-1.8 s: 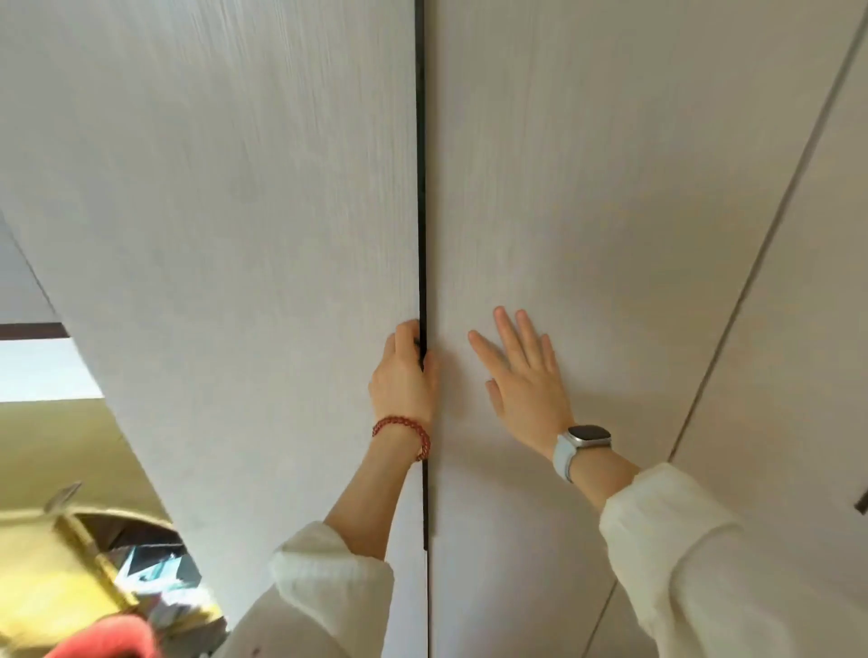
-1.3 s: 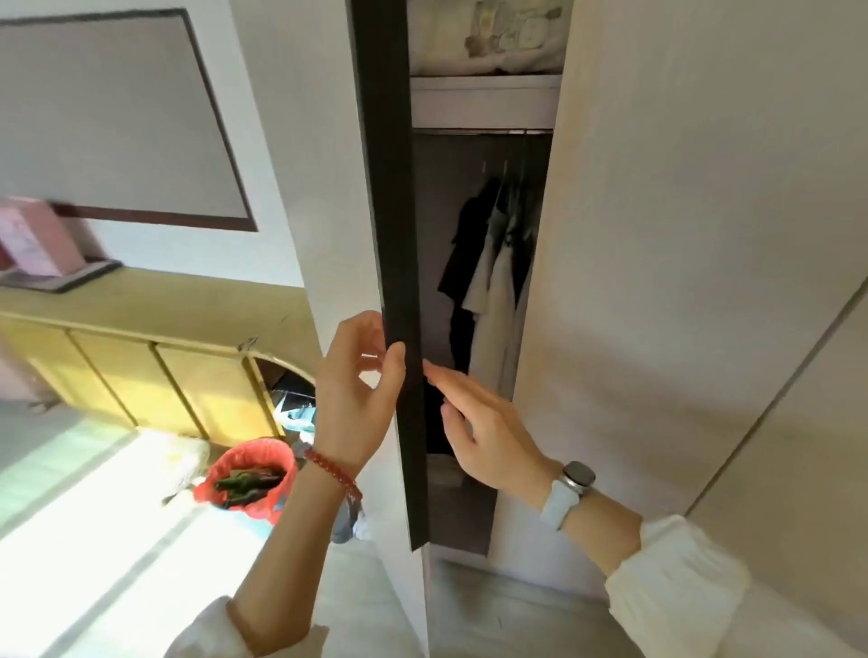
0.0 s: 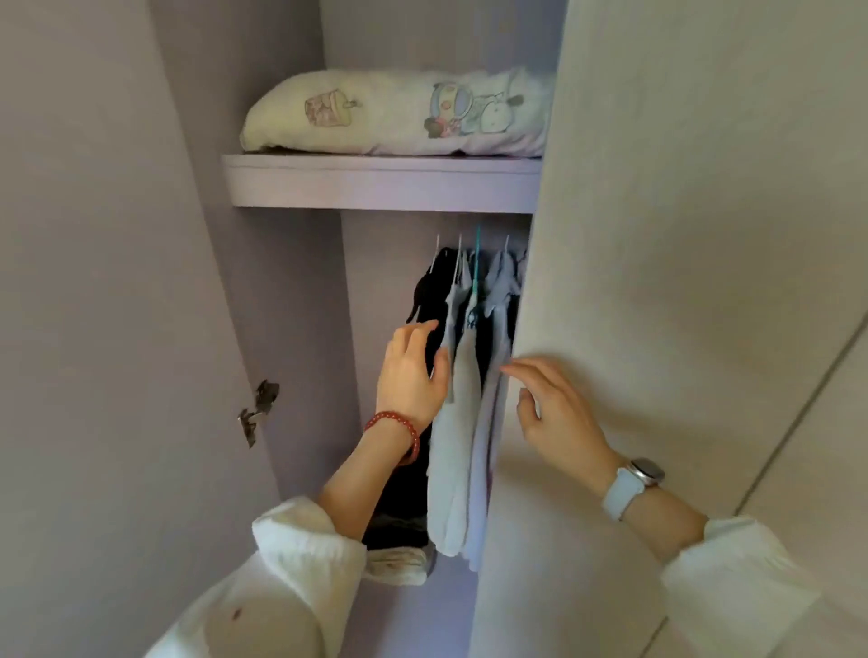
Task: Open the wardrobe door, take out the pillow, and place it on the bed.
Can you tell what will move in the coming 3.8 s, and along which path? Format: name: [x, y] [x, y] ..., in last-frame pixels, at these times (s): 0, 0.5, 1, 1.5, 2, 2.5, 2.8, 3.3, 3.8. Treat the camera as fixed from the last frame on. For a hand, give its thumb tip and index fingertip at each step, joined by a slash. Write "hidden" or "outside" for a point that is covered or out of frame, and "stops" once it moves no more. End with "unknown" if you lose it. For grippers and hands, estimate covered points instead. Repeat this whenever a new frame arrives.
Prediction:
plain pale wardrobe door: [678, 298] [692, 271] [782, 397] outside outside stops
white cartoon-print pillow: [454, 115] [454, 115] [454, 115] [454, 115] [454, 115] [454, 115] [475, 74] [454, 37] hidden
left hand: [440, 349]/[436, 320] [536, 288]/[546, 257] [688, 436]/[786, 373] outside outside [517, 134]/[519, 85] [480, 118]/[479, 94] [457, 124]/[457, 104] [536, 382]/[601, 344]
right hand: [529, 394]/[505, 367] [596, 356]/[584, 315] [740, 505]/[768, 442] outside outside [658, 176]/[663, 134] [551, 142]/[566, 75] [613, 146]/[593, 126] outside

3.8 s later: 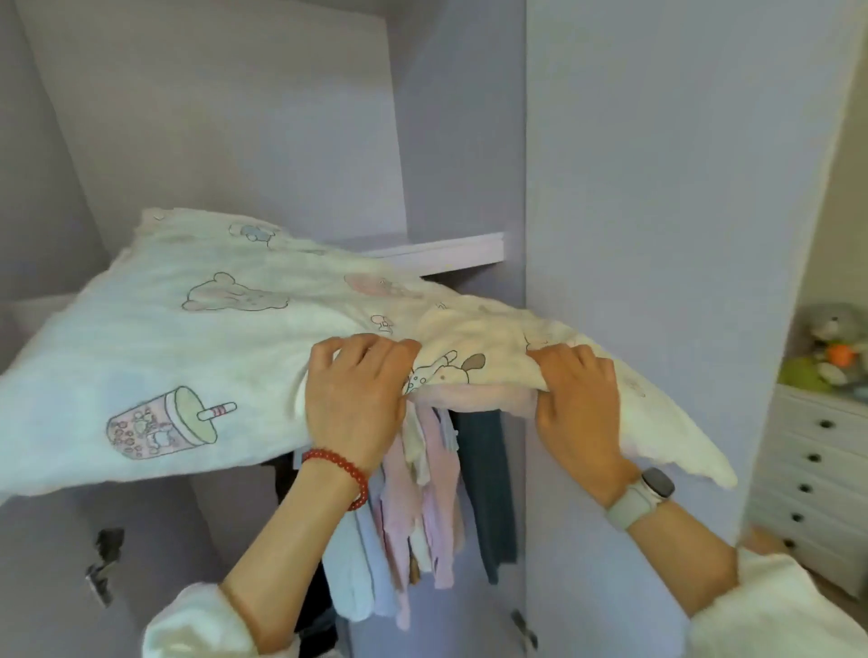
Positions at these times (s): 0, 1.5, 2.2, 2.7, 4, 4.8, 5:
pale wardrobe door with long black handle: [34, 583] [34, 583] [34, 583] [34, 583] [167, 598] [219, 400] [218, 396]
plain pale wardrobe door: [665, 271] [665, 271] [606, 384] [462, 368] [462, 389] stops
left hand: [381, 387]/[405, 351] [793, 459]/[844, 441] [684, 427]/[666, 424] [377, 438]/[383, 408] outside [343, 514]/[348, 458] [337, 506]/[343, 451]
right hand: [550, 384]/[526, 362] outside [657, 498]/[662, 451] [422, 517]/[410, 498] outside [376, 471]/[372, 421] [374, 460]/[367, 414]

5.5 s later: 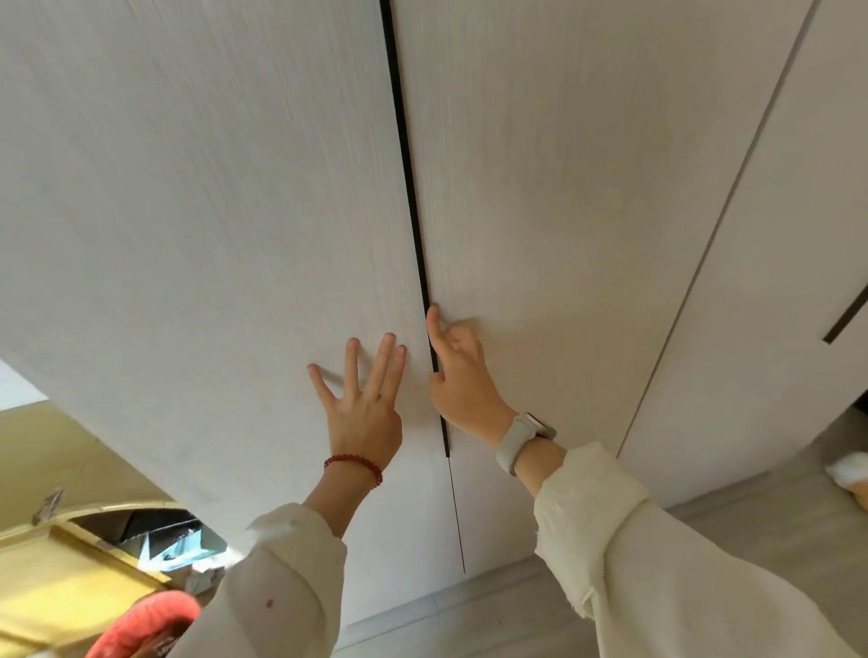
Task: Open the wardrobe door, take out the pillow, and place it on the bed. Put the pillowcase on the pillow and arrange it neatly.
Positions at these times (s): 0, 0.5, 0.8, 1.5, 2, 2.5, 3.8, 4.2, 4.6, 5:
pale wardrobe door with long black handle: [251, 271] [329, 365] [329, 365] hidden hidden hidden hidden hidden hidden hidden
left hand: [370, 405]/[393, 346] [509, 511]/[518, 475] outside unknown
right hand: [439, 369]/[431, 303] [575, 576]/[571, 542] outside unknown

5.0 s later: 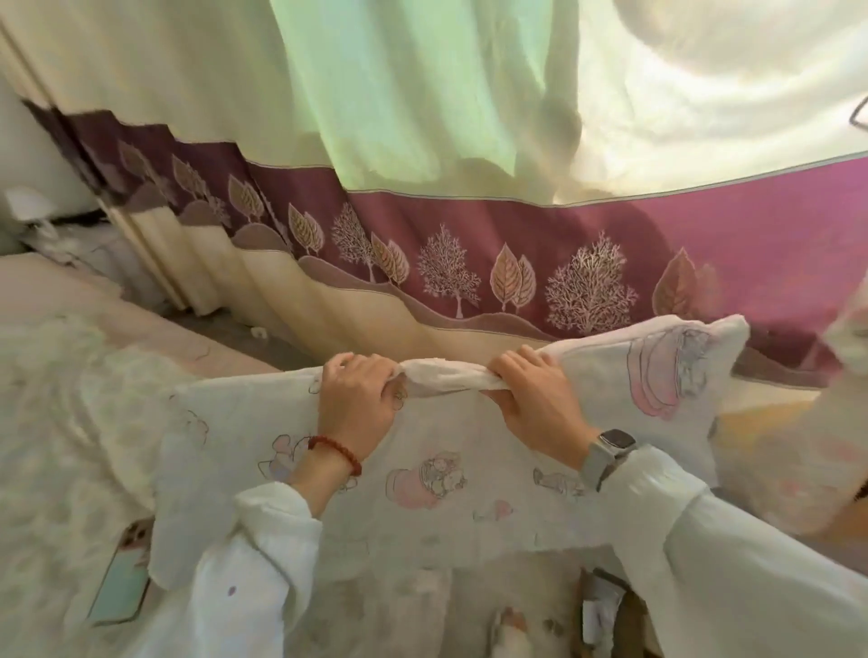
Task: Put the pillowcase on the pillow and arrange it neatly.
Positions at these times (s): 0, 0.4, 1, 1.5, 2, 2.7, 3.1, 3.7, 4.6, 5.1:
white cartoon-print pillow: [427, 461] [404, 287] [315, 282] [157, 228] [63, 202] outside outside outside outside outside
left hand: [396, 369]/[393, 381] [360, 245]/[361, 253] [240, 237]/[237, 234] [84, 213]/[81, 214] outside outside outside outside outside outside
right hand: [489, 385]/[495, 379] [435, 266]/[439, 255] [314, 214]/[309, 217] [164, 185]/[159, 185] [47, 155]/[39, 151] outside outside outside outside outside

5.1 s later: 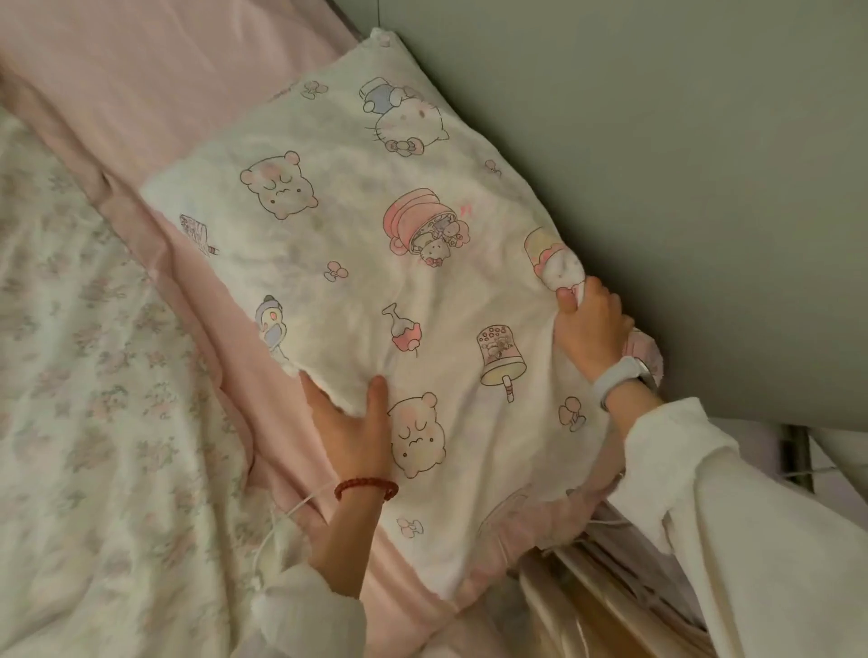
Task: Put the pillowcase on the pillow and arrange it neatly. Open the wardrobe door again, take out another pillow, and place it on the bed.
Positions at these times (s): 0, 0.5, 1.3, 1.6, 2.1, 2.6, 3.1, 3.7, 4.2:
white cartoon-print pillow: [414, 298] [403, 322] [408, 338] [402, 377] hidden hidden hidden hidden hidden
left hand: [378, 376]/[312, 358] [387, 404]/[298, 386] [428, 453]/[345, 403] [236, 579]/[188, 534] outside outside unknown
right hand: [565, 289]/[577, 292] [546, 342]/[571, 300] [570, 360]/[608, 333] [397, 494]/[412, 447] outside outside outside unknown

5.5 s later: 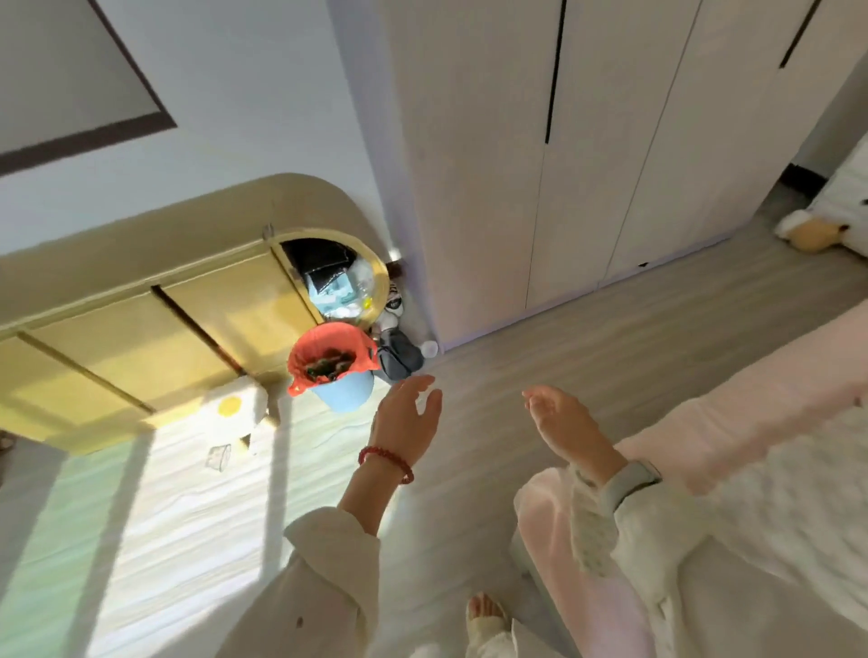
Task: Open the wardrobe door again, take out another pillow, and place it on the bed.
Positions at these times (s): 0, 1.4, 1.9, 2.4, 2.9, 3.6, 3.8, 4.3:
pale wardrobe door with long black handle: [705, 122] [705, 122] [705, 122] outside outside outside outside outside
left hand: [434, 392]/[431, 380] outside outside outside outside outside outside outside
right hand: [531, 399]/[521, 394] outside outside outside outside outside outside outside

